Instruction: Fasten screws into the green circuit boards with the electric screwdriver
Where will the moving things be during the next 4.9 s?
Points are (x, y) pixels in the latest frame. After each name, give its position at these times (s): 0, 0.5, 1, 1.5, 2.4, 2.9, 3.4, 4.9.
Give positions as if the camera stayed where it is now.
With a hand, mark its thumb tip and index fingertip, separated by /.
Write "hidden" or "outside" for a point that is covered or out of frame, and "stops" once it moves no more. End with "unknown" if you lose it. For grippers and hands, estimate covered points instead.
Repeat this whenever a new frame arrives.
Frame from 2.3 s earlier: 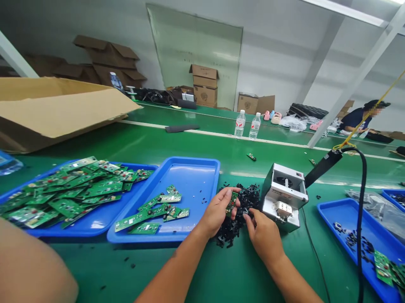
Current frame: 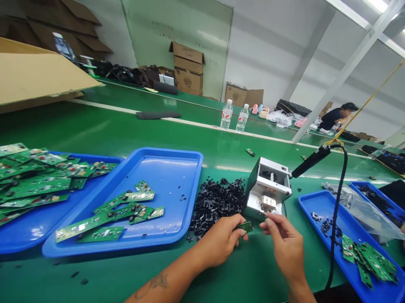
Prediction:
black electric screwdriver: (310, 162) (315, 163) (304, 155) (340, 187) (321, 187) (313, 188) hidden (341, 191)
small green circuit board: (245, 227) (248, 212) (249, 211) (250, 211) (251, 213) (251, 213) (250, 211) (249, 217)
left hand: (245, 230)/(247, 237) (258, 212)/(253, 217) (259, 212)/(254, 218) (257, 212)/(254, 218) (259, 211)/(255, 217) (259, 211)/(256, 218) (259, 210)/(256, 218) (259, 218)/(253, 223)
right hand: (270, 219)/(269, 213) (299, 168)/(315, 168) (286, 160)/(294, 157) (327, 203)/(318, 183) (286, 190)/(308, 176) (280, 189)/(301, 175) unknown

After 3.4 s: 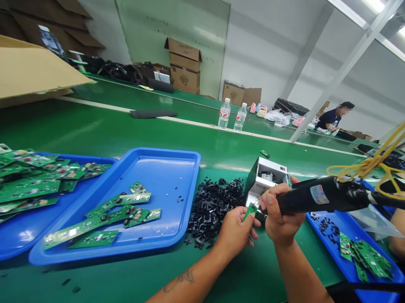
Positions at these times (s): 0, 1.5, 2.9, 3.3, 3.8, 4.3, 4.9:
black electric screwdriver: hidden (340, 192) (340, 169) stops
small green circuit board: (250, 212) (249, 218) (248, 220) (251, 221) (249, 223) (244, 215) (245, 215)
thin green strip: hidden hidden hidden (289, 231) (290, 236) (261, 253) (258, 251)
left hand: (259, 211)/(256, 219) (259, 219)/(252, 224) (257, 221)/(251, 224) (261, 225)/(254, 227) (261, 225)/(253, 229) (255, 217)/(249, 220) (257, 218)/(250, 220)

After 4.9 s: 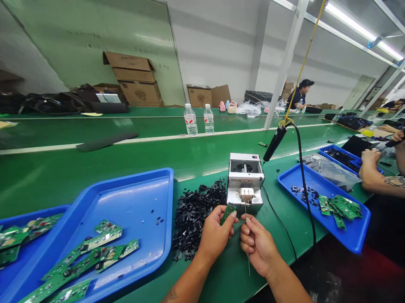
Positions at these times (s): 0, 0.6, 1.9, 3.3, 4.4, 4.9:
black electric screwdriver: (275, 144) (275, 144) (275, 144) (275, 144) (275, 144) (284, 148)
thin green strip: (247, 240) (254, 250) (253, 242) hidden hidden hidden
right hand: (247, 218)/(244, 218) (251, 227)/(246, 230) (252, 242)/(248, 248) (255, 225)/(250, 231) (272, 164)/(297, 152) (282, 154)/(291, 146)

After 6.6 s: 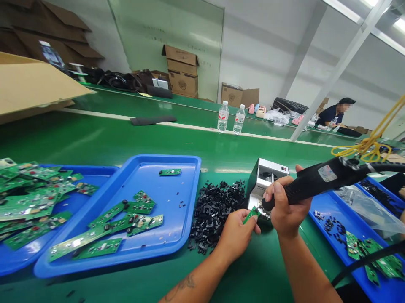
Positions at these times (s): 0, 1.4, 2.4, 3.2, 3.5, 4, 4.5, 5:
black electric screwdriver: (313, 183) (296, 178) (318, 164) stops
small green circuit board: (251, 215) (248, 215) (233, 163) (240, 163) stops
small green circuit board: (170, 173) (170, 173) (170, 173) (173, 173) (178, 171) (258, 233) (257, 242) (258, 241)
small black plastic part: hidden hidden hidden (223, 238) (236, 245) (266, 223) (260, 232) (265, 237)
left hand: (260, 215)/(257, 224) (260, 216)/(257, 227) (233, 160)/(229, 157) (179, 173)/(177, 167) (188, 168)/(184, 170) (266, 239)/(256, 228) (261, 248)/(261, 233) (261, 248)/(265, 243)
right hand: (277, 184)/(299, 165) (258, 188)/(273, 172) (258, 248)/(259, 229) (224, 237)/(224, 240) (237, 245)/(232, 242) (270, 225)/(267, 220) (269, 236)/(263, 229) (268, 240)/(264, 234)

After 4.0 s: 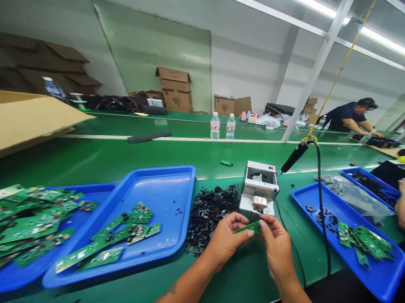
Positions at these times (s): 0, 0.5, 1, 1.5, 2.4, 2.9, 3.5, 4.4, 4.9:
black electric screwdriver: (294, 157) (294, 157) (294, 157) (294, 157) (289, 154) (305, 164) (298, 171) (287, 183) (300, 183)
small green circuit board: (249, 228) (248, 237) (249, 236) (248, 233) (243, 212) stops
small black plastic part: (258, 219) (253, 228) (258, 232) (256, 231) hidden hidden hidden hidden hidden
left hand: (256, 233)/(248, 225) (254, 243)/(255, 229) (254, 243)/(259, 238) (253, 238)/(255, 242) (250, 214)/(249, 218) (251, 212)/(249, 217) stops
right hand: (260, 220)/(259, 217) (261, 230)/(256, 226) (261, 234)/(259, 231) (266, 226)/(266, 223) (277, 160)/(283, 157) (285, 176)/(297, 164) unknown

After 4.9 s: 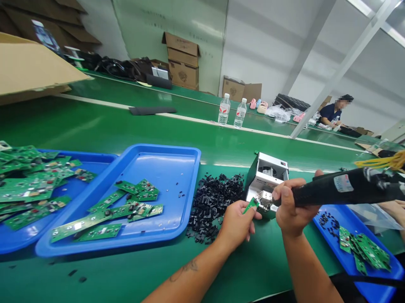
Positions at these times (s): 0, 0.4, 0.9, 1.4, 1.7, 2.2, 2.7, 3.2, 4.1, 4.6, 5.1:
black electric screwdriver: (332, 189) (316, 176) (310, 173) (295, 168) (323, 182) (323, 160) stops
small green circuit board: (251, 206) (250, 207) (250, 206) (250, 207) (242, 226) (224, 150) (224, 164) stops
small green circuit board: hidden hidden hidden hidden hidden hidden hidden (147, 197) (254, 221) (256, 230) (256, 231)
small black plastic part: hidden hidden hidden hidden hidden hidden (217, 238) (222, 244) (263, 213) (264, 226) (262, 226)
left hand: (259, 205)/(255, 210) (259, 205)/(255, 210) (255, 208)/(255, 212) (256, 207)/(254, 211) (247, 224)/(244, 225) (225, 159)/(225, 147) (204, 148)/(201, 145) (141, 207)/(148, 194) (264, 227)/(260, 218) (261, 233)/(265, 234) (259, 235)/(265, 231)
right hand: (281, 187)/(312, 172) (279, 184)/(299, 170) (272, 178)/(300, 162) (259, 177)/(276, 163) (294, 189)/(306, 182) (239, 237)/(238, 223) (219, 240)/(218, 238) (220, 246)/(218, 245) (266, 218)/(263, 210) (266, 227)/(263, 220) (266, 229)/(262, 223)

